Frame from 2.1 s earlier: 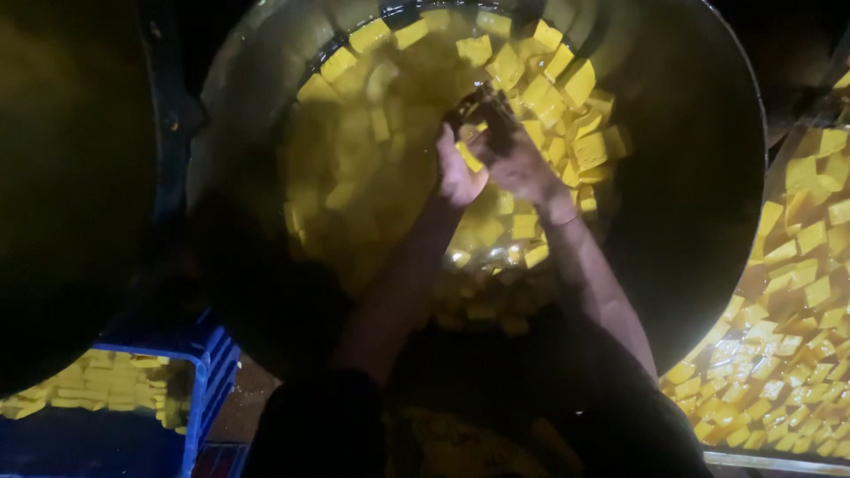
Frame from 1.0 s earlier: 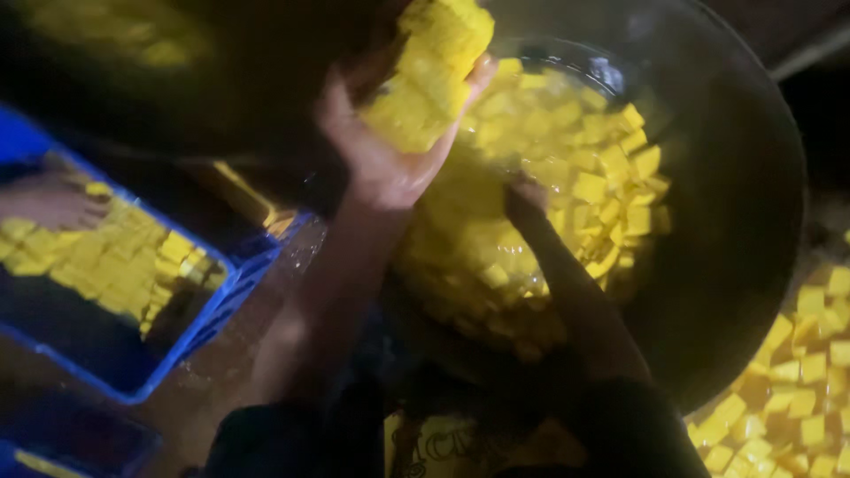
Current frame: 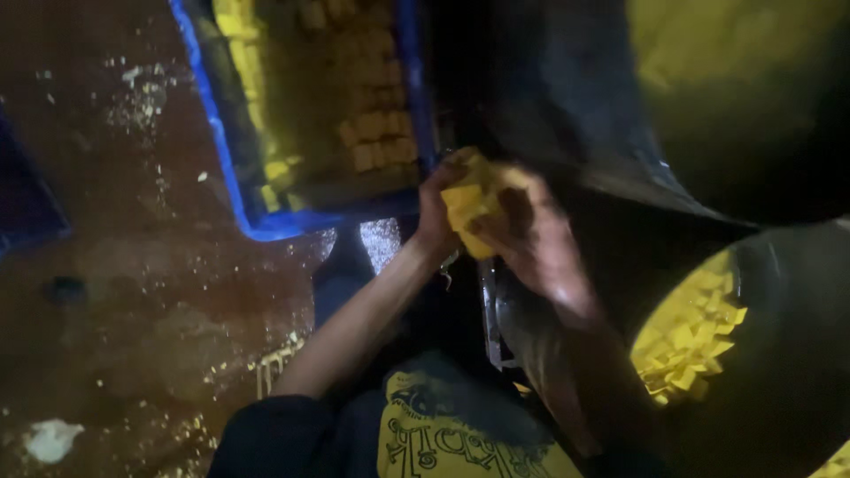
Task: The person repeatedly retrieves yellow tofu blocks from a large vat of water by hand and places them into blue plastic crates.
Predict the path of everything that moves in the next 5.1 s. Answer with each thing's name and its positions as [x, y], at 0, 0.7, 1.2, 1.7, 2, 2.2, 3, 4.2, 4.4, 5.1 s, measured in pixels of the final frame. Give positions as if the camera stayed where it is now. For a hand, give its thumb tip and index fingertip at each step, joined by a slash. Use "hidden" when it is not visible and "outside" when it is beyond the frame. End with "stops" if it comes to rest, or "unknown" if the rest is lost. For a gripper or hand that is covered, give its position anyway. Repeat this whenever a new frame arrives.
small handful of yellow tofu blocks: [471, 219] [297, 105] hidden hidden hidden hidden hidden hidden hidden hidden
stack of yellow tofu blocks: hidden hidden hidden hidden hidden hidden hidden [654, 294] [666, 299] [784, 247]
left hand: [456, 168]/[485, 158] [337, 157]/[332, 135] [330, 202]/[321, 182] [648, 199]/[670, 162] [594, 308]/[609, 301] [541, 292]/[545, 285] [574, 278]/[579, 266] [636, 267]/[647, 278] [645, 271]/[653, 282] [794, 212]/[806, 226]
right hand: [472, 227]/[500, 168] [305, 86]/[302, 98] [371, 140]/[376, 134] [732, 389]/[743, 353] [596, 332]/[605, 320] [540, 324]/[540, 322] [648, 292]/[643, 292] [694, 307]/[694, 305] [694, 306]/[733, 298] [678, 363]/[679, 324]

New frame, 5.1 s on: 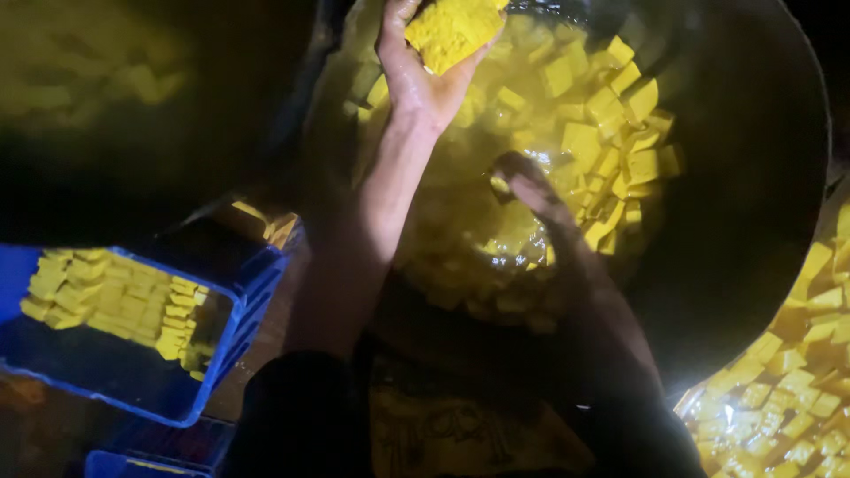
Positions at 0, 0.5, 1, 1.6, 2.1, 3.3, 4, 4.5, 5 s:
stack of yellow tofu blocks: [456, 29] [206, 170] [171, 271] [135, 356] [173, 350] hidden hidden hidden hidden
small handful of yellow tofu blocks: hidden hidden [204, 361] [153, 367] [140, 328] hidden hidden hidden hidden
left hand: outside [119, 204]/[160, 131] [134, 291]/[149, 254] [121, 344]/[127, 310] [188, 342]/[172, 340] [480, 228]/[508, 198] [481, 221]/[491, 201] [508, 179]/[505, 166] [485, 127]/[494, 120]
right hand: [552, 207]/[514, 171] [408, 179]/[406, 172] [230, 370]/[200, 342] [95, 410]/[103, 332] [123, 334]/[149, 311] [481, 250]/[488, 240] [522, 196]/[517, 189] [492, 116]/[501, 114] [554, 141]/[536, 122]

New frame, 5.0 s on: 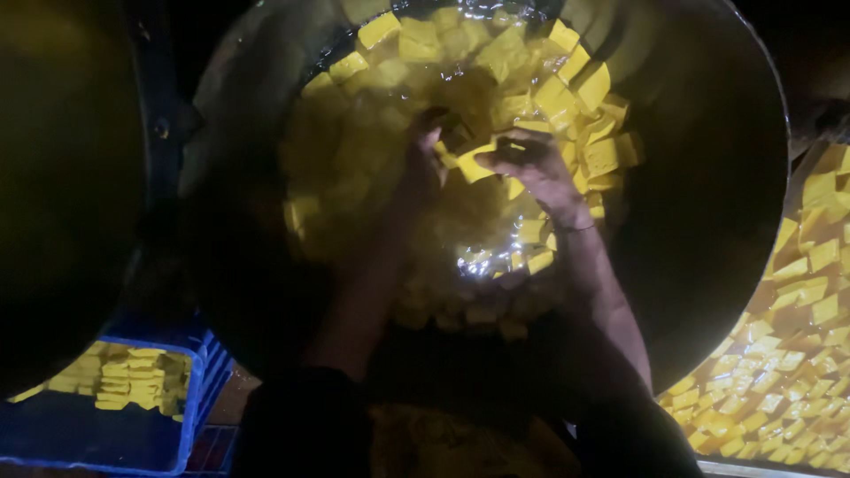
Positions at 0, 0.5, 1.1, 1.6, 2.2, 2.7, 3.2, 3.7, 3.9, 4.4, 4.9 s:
stack of yellow tofu blocks: [454, 146] [460, 136] [369, 96] [68, 419] [60, 418] [91, 404] hidden hidden hidden hidden hidden
small handful of yellow tofu blocks: hidden hidden hidden hidden outside [98, 449] [83, 329] hidden hidden hidden hidden
left hand: [437, 124]/[447, 114] [436, 111]/[460, 99] [305, 54]/[347, 50] outside [12, 457]/[8, 401] [54, 420]/[62, 378] [52, 380]/[81, 346] [175, 308]/[173, 298] [62, 358]/[28, 357] [401, 290]/[409, 268] [393, 280]/[397, 268]
right hand: [509, 154]/[488, 132] [490, 149]/[482, 125] [450, 209]/[457, 188] [417, 207]/[417, 205] outside outside [82, 348]/[80, 307] [145, 398]/[150, 355] [124, 477]/[131, 433] [432, 292]/[441, 272] [419, 259]/[424, 251]

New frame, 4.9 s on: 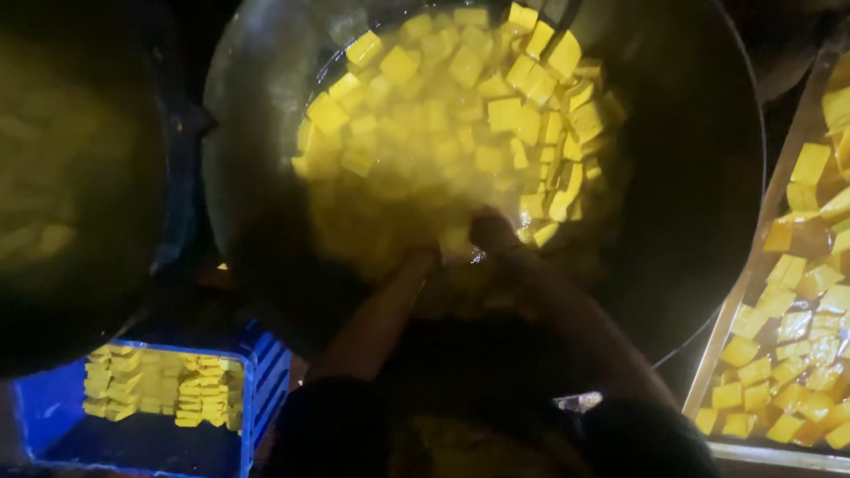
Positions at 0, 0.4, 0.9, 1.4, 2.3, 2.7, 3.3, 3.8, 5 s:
stack of yellow tofu blocks: hidden hidden [438, 122] [452, 126] [359, 61] [131, 245] [125, 392] [177, 373] hidden
small handful of yellow tofu blocks: hidden hidden hidden hidden hidden hidden [220, 388] [167, 418] hidden
left hand: [435, 252]/[437, 241] [433, 219]/[438, 212] [424, 112]/[435, 105] [430, 124]/[447, 107] [316, 59]/[335, 25] [71, 274]/[70, 224] [101, 422]/[102, 382] [152, 390]/[164, 351] [169, 347]/[165, 348]
right hand: [459, 231]/[462, 224] [472, 102]/[481, 100] [482, 101]/[483, 102] [442, 158]/[440, 104] [446, 177]/[445, 163] [429, 173]/[434, 169] [240, 389]/[204, 362] [134, 462]/[82, 416] [199, 402]/[202, 382]

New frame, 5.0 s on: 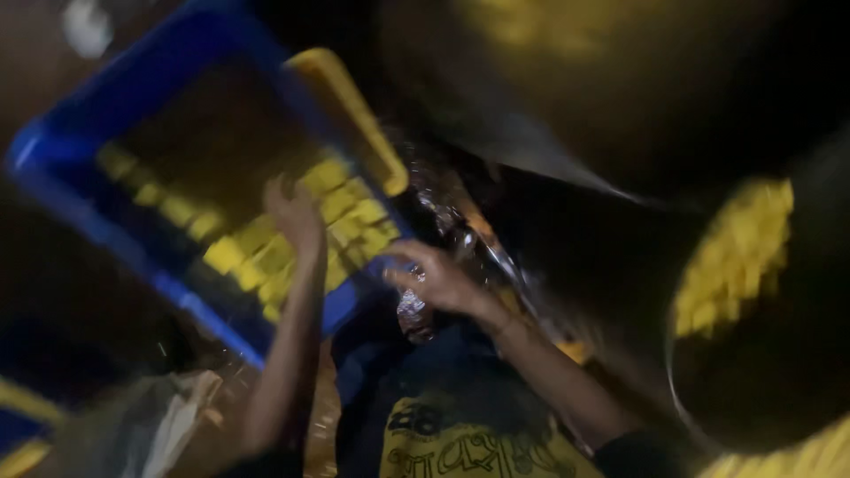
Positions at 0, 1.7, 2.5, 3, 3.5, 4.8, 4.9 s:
stack of yellow tofu blocks: hidden hidden [704, 158] [772, 174] [845, 122] [597, 230] [572, 228]
small handful of yellow tofu blocks: hidden hidden hidden hidden hidden [771, 232] [774, 249]
left hand: [302, 175]/[280, 170] [639, 199]/[639, 178] [666, 166]/[664, 134] [726, 146]/[740, 151] [841, 86]/outside [563, 257]/[587, 179] [524, 263]/[553, 192]
right hand: [387, 272]/[378, 248] [678, 138]/[687, 130] [763, 205]/[773, 177] [827, 183]/outside [687, 216]/[714, 195] [801, 227]/[774, 204] [797, 250]/[797, 217]

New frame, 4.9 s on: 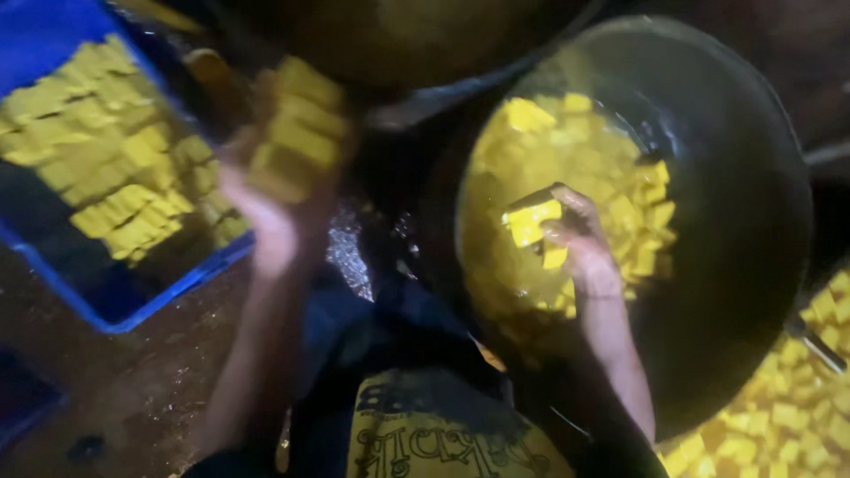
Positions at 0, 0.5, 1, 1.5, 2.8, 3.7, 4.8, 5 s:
stack of yellow tofu blocks: [300, 130] [247, 182] [160, 188] hidden hidden hidden hidden hidden
small handful of yellow tofu blocks: [535, 226] [234, 227] [175, 196] hidden hidden hidden hidden hidden
large round metal vat: [631, 239] [631, 239] hidden hidden [496, 212] [462, 238] [465, 219] [465, 219]
left hand: [242, 138]/[283, 96] [216, 172]/[230, 133] [108, 192]/[168, 166] [285, 232]/[294, 226] [450, 219]/[458, 196] [368, 294]/[341, 282] [393, 225]/[405, 210] [411, 213]/[418, 203]
right hand: [551, 227]/[547, 198] [214, 219]/[207, 170] [140, 181]/[156, 189] [179, 194]/[185, 190] [542, 318]/[547, 310] [352, 340]/[371, 319] [498, 196]/[504, 188] [485, 165]/[497, 155]

